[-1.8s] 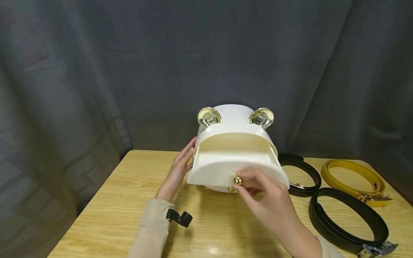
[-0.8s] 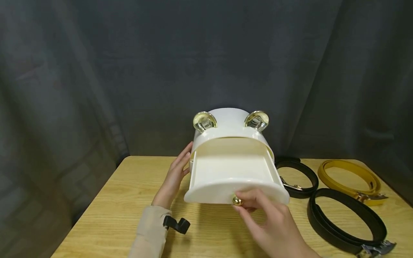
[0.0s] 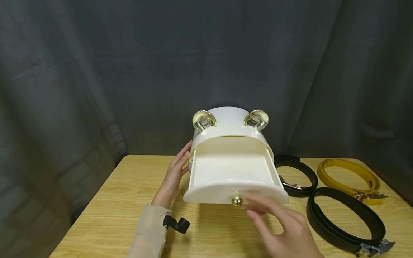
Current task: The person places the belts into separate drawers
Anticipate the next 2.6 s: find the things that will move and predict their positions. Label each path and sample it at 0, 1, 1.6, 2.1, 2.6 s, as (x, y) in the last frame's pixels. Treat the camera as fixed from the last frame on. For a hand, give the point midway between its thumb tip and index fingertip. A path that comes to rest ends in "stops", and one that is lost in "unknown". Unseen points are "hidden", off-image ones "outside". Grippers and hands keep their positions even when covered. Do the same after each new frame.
right hand: (249, 209) (300, 222) (331, 220) (348, 225) (363, 229)

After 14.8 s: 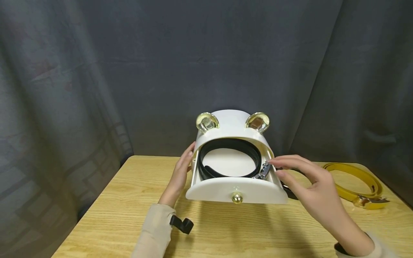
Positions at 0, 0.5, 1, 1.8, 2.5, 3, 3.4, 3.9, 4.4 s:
white arched top drawer with gold knob: (236, 190) (236, 190) (236, 190) (236, 190) (236, 190) (235, 185) (235, 177) (234, 169) (233, 159)
right hand: (277, 171) (276, 186) (254, 204) (242, 206) (240, 203) (238, 198) (238, 189) (237, 179) (235, 164)

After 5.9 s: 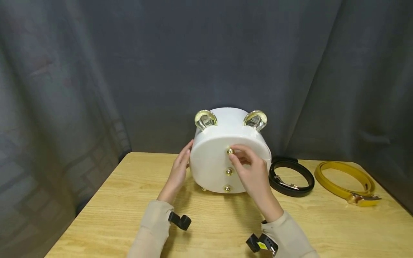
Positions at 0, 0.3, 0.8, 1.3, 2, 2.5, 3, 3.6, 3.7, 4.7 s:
white rectangular middle drawer with gold knob: (229, 171) (229, 171) (229, 171) (229, 171) (226, 167) (227, 171) (230, 174) (229, 179) (227, 180) (224, 186)
right hand: (232, 153) (233, 155) (237, 167) (231, 175) (229, 175) (229, 177) (230, 180) (229, 182) (229, 183) (229, 189)

